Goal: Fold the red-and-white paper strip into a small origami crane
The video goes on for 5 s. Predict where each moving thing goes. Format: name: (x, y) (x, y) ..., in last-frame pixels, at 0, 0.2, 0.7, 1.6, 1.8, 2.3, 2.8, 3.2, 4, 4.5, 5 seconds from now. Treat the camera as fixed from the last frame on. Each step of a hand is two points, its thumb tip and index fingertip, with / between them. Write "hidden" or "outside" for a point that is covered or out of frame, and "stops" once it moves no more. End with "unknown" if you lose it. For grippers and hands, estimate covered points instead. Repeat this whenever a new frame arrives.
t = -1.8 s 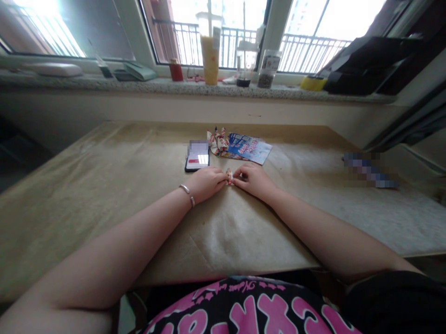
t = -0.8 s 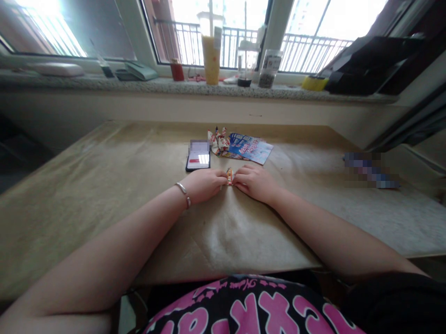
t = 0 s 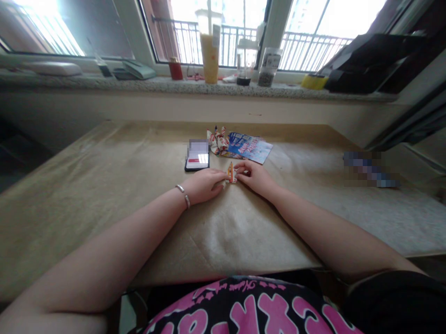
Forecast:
red-and-white origami paper: (231, 174) (231, 174) (230, 176) (229, 175) (229, 176) (229, 175) (229, 175) (229, 175) (230, 178) (230, 184) (230, 183)
right hand: (237, 177)/(234, 169) (236, 176)/(233, 171) (234, 176)/(229, 173) (232, 179)/(227, 173) (232, 179)/(228, 173) (232, 180)/(231, 177) (236, 182)/(233, 184) (241, 182)/(234, 184) (239, 182)/(236, 181) (239, 182)/(234, 184) (234, 188)/(234, 186)

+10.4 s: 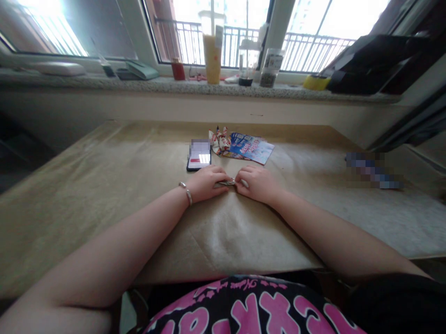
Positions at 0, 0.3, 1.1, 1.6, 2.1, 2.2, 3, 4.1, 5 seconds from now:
red-and-white origami paper: (229, 183) (232, 182) (228, 171) (228, 173) (228, 177) (228, 178) (229, 176) (231, 176) (230, 182)
left hand: (228, 188)/(231, 183) (228, 182)/(228, 181) (232, 178)/(229, 175) (230, 176)/(229, 179) (228, 173)/(227, 174) (228, 172)/(226, 175) (229, 176)/(228, 171) (231, 178)/(234, 169) (233, 183)/(224, 181)

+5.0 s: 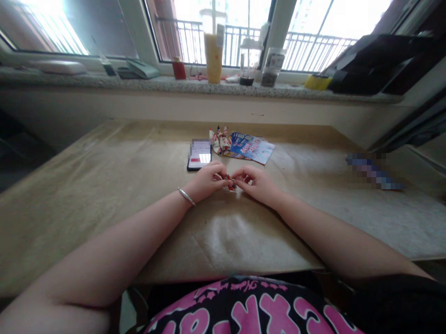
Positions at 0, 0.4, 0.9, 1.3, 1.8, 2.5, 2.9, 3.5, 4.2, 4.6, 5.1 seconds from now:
left hand: (233, 183)/(224, 181) (234, 190)/(231, 186) (237, 184)/(230, 182) (239, 184)/(228, 182) (238, 186)/(234, 185) (238, 182)/(230, 183) (238, 186)/(232, 186) (236, 181)/(229, 183) (236, 180)/(231, 180) stops

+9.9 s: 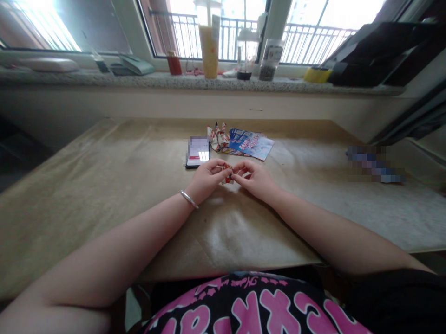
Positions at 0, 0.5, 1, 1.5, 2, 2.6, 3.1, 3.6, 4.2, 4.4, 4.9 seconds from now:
red-and-white origami paper: (228, 174) (232, 173) (233, 175) (233, 177) (233, 175) (232, 176) (233, 185) (234, 188) (232, 187) (231, 187) (229, 184)
left hand: (235, 172)/(230, 170) (233, 173)/(229, 170) (228, 171)/(226, 176) (233, 174)/(230, 172) (232, 174)/(230, 172) (232, 173)/(231, 171) (236, 180)/(235, 180) (239, 184)/(236, 187) (239, 183)/(235, 186) (236, 180)/(234, 182) (235, 177)/(233, 178)
right hand: (231, 177)/(233, 174) (234, 172)/(235, 173) (236, 171)/(237, 171) (234, 173)/(236, 172) (233, 175)/(237, 174) (233, 176)/(235, 175) (239, 176)/(236, 177) (238, 179)/(238, 180) (241, 179)/(241, 180) (240, 179)/(240, 180) (237, 176)/(238, 178)

